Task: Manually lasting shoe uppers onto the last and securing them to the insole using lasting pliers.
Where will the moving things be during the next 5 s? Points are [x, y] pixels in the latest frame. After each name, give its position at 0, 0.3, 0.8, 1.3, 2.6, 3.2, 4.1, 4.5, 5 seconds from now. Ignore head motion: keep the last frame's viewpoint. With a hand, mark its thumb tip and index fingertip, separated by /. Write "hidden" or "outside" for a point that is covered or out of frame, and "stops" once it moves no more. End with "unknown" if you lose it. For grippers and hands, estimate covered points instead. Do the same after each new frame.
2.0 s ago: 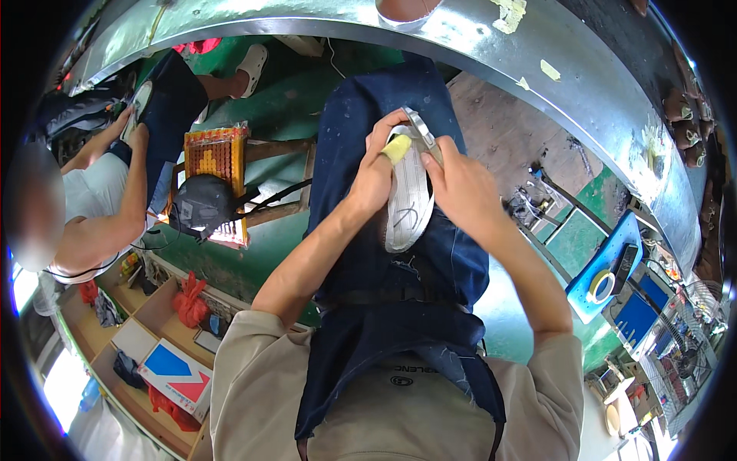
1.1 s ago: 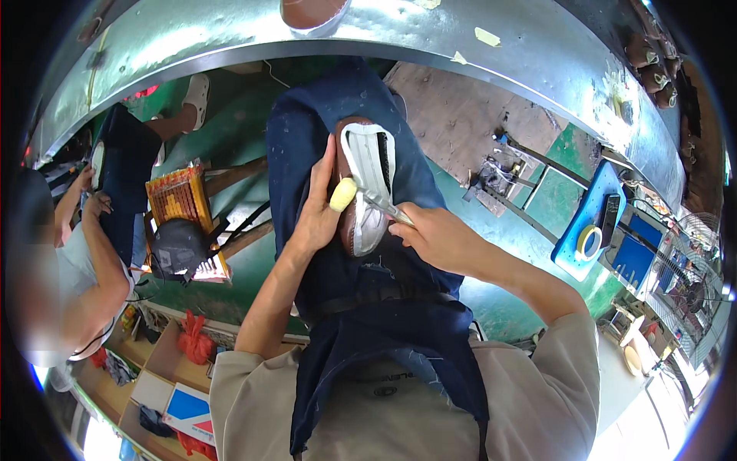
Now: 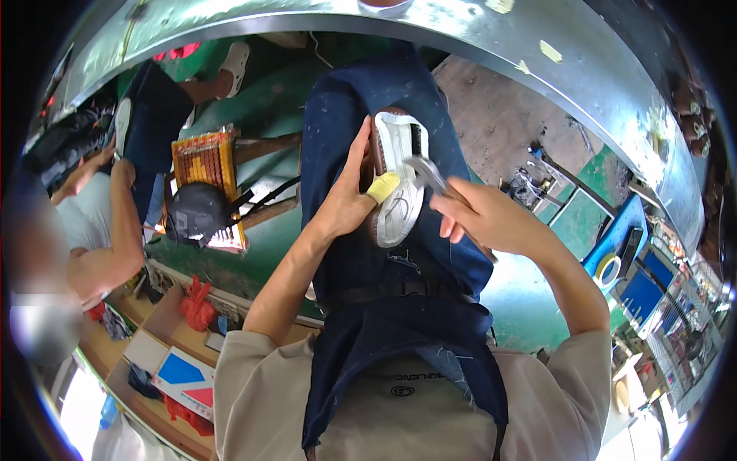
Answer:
metal lasting pliers: [435, 184] [424, 212] [425, 185] [476, 128] [418, 181] [400, 180] [426, 240] [404, 226] [402, 227]
brown shoe on a last: [397, 179] [402, 174] [411, 171] [456, 207] [407, 171] [382, 165] [385, 173] stops
left hand: [394, 184]/[368, 121] [401, 178]/[369, 121] [413, 212]/[380, 144] [327, 159]/[332, 114] [372, 165]/[376, 133] [370, 165]/[369, 140] [380, 183]/[352, 141] stops
right hand: [436, 205]/[445, 211] [425, 236]/[447, 226] [429, 206]/[443, 193] [466, 172]/[460, 151] [432, 200]/[444, 188] [395, 193]/[411, 199] [417, 239]/[433, 251] [409, 252]/[431, 233] [415, 246]/[436, 233]

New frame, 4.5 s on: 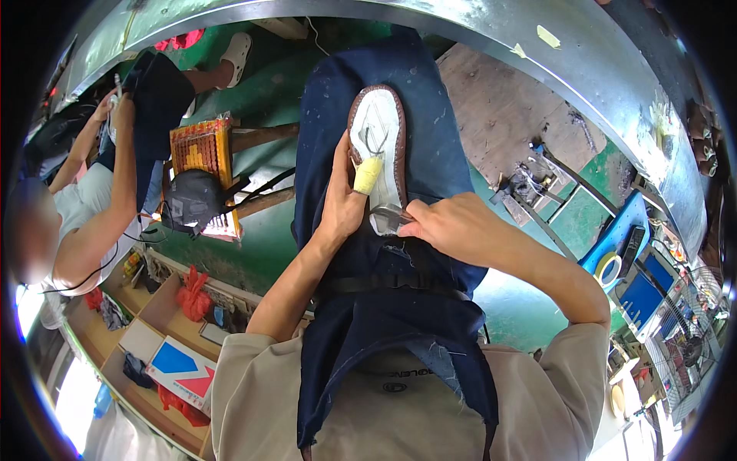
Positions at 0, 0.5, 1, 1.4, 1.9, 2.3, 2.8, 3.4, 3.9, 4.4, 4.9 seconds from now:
metal lasting pliers: [397, 216] [395, 216] [424, 229] [408, 184] [396, 158] [457, 182] [614, 157] hidden hidden hidden [428, 72]
brown shoe on a last: [379, 159] [376, 158] [385, 158] [393, 153] [385, 155] [372, 167] [655, 75] hidden hidden hidden hidden
left hand: [375, 165]/[352, 126] [376, 165]/[353, 129] [381, 175]/[355, 130] [411, 203]/[354, 129] [359, 134]/[367, 116] [351, 118]/[380, 116] [384, 20]/outside outside outside outside [379, 138]/[416, 145]
right hand: [402, 241]/[425, 224] [408, 235]/[430, 223] [413, 215]/[426, 235] [414, 194]/[428, 181] [399, 179]/[414, 180] [445, 188]/[445, 186] [643, 116]/[596, 99] unknown

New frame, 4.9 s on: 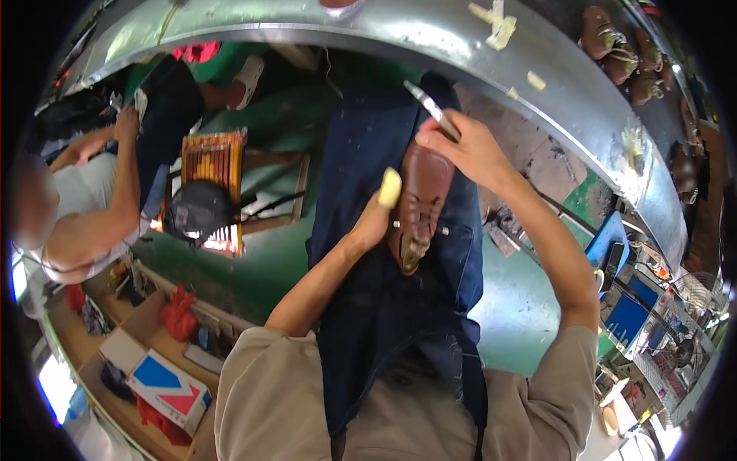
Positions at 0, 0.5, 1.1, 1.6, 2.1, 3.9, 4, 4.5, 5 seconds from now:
metal lasting pliers: [434, 112] [420, 204] [462, 191] [475, 172] [443, 195] [418, 218] [416, 219] [412, 212] [413, 170]
brown shoe on a last: [421, 202] [396, 183] [399, 183] [419, 195] [418, 193] [409, 195] stops
left hand: [388, 167]/[416, 177] [372, 166]/[397, 161] [378, 165]/[401, 160] [422, 163]/[410, 123] [408, 164]/[414, 131] [388, 170]/[393, 142] [388, 172]/[393, 144] [388, 188]/[383, 153] [402, 203]/[383, 146]
right hand: [422, 135]/[435, 127] [410, 229]/[421, 225] [442, 204]/[446, 205] [465, 182]/[452, 183] [444, 201]/[426, 196] [430, 227]/[440, 222] [434, 229]/[442, 224] [406, 228]/[424, 230] [411, 187]/[430, 183]

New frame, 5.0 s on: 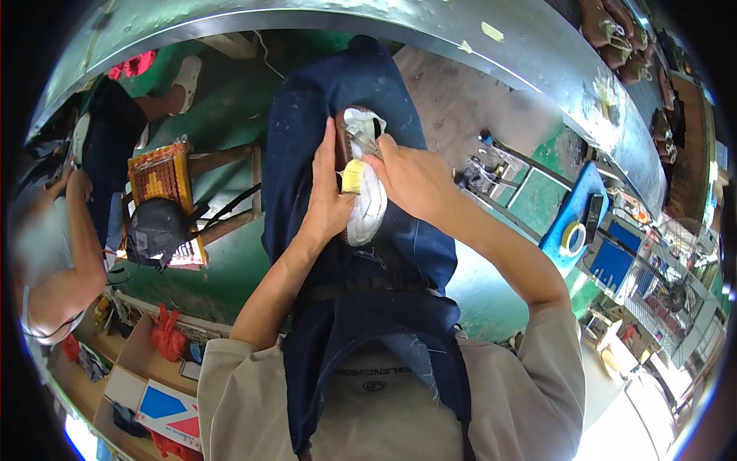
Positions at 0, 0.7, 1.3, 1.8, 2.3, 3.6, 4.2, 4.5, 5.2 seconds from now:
metal lasting pliers: [367, 144] [379, 207] [370, 173] [433, 130] [366, 181] [396, 168] [398, 166] [363, 159] [385, 99]
brown shoe on a last: [363, 175] [366, 173] [374, 172] [380, 166] [368, 158] [364, 155] [373, 162] [359, 168] [384, 162]
left hand: [361, 181]/[331, 123] [358, 167]/[328, 117] [364, 204]/[336, 122] [323, 136]/[318, 116] [330, 150]/[339, 124] [366, 181]/[328, 124] [341, 151]/[335, 116] [328, 137]/[346, 129] [387, 169]/[347, 112]
right hand: [367, 163]/[388, 155] [384, 228]/[405, 222] [384, 188]/[400, 184] [415, 157]/[414, 152] [375, 202]/[376, 202] [387, 184]/[401, 172] [393, 164]/[398, 178] [364, 174]/[374, 188] [391, 113]/[409, 108]

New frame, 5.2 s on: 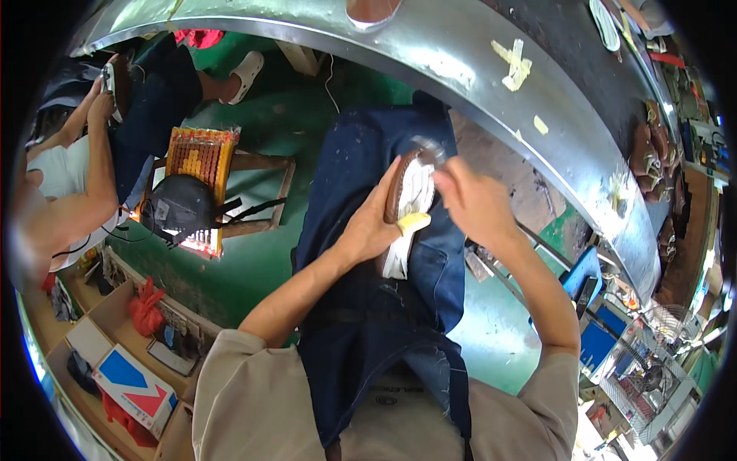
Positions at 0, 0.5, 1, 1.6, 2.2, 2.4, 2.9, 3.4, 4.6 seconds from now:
metal lasting pliers: [432, 158] [507, 85] [507, 85] [507, 85] [507, 85] [507, 85] [504, 75] [465, 171] [439, 191]
brown shoe on a last: [407, 211] [422, 149] [643, 124] stops
brown shoe on a last: [603, 24] [603, 24] [603, 24] [612, 35] outside [437, 86] [376, 181] [395, 186] [389, 194]
left hand: [414, 218]/[391, 158] [408, 121]/[419, 105] [446, 95]/[461, 71] [441, 94]/[442, 74] [415, 63]/[437, 59] [368, 58]/[421, 76] [360, 135]/[383, 130] [380, 137]/[389, 114] [379, 166]/[384, 136]
right hand: [434, 171]/[448, 170] [486, 170]/[442, 171] [628, 122]/[626, 124] [605, 55]/[622, 66] [562, 73]/[564, 38] [469, 210]/[450, 206] [510, 91]/[526, 75] [456, 176]/[447, 174] [448, 172]/[418, 184]

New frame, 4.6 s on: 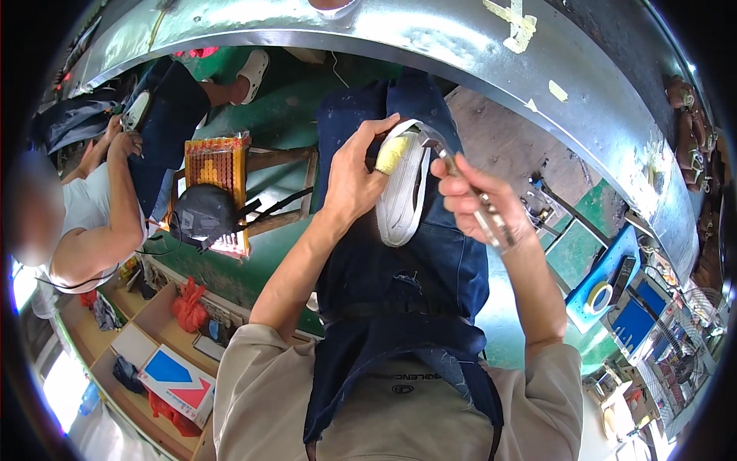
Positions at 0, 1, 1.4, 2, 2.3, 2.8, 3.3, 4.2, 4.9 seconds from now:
metal lasting pliers: [458, 176] [447, 162] [430, 162] [439, 185] [419, 182] [438, 168] [424, 153] [476, 171] [445, 205]
left hand: [394, 152]/[396, 120] [384, 148]/[403, 116] [366, 169]/[380, 130] [382, 173]/[392, 141] [384, 171]/[385, 138] [400, 196]/[387, 136] [404, 196]/[386, 136] [373, 133]/[380, 122] [371, 147]/[396, 136]
right hand: [467, 155]/[434, 170] [430, 190]/[439, 189] [439, 185]/[448, 180] [445, 220]/[440, 204] [422, 206]/[438, 199] [436, 195]/[447, 186] [427, 169]/[440, 167] [457, 196]/[456, 178] [438, 208]/[436, 215]

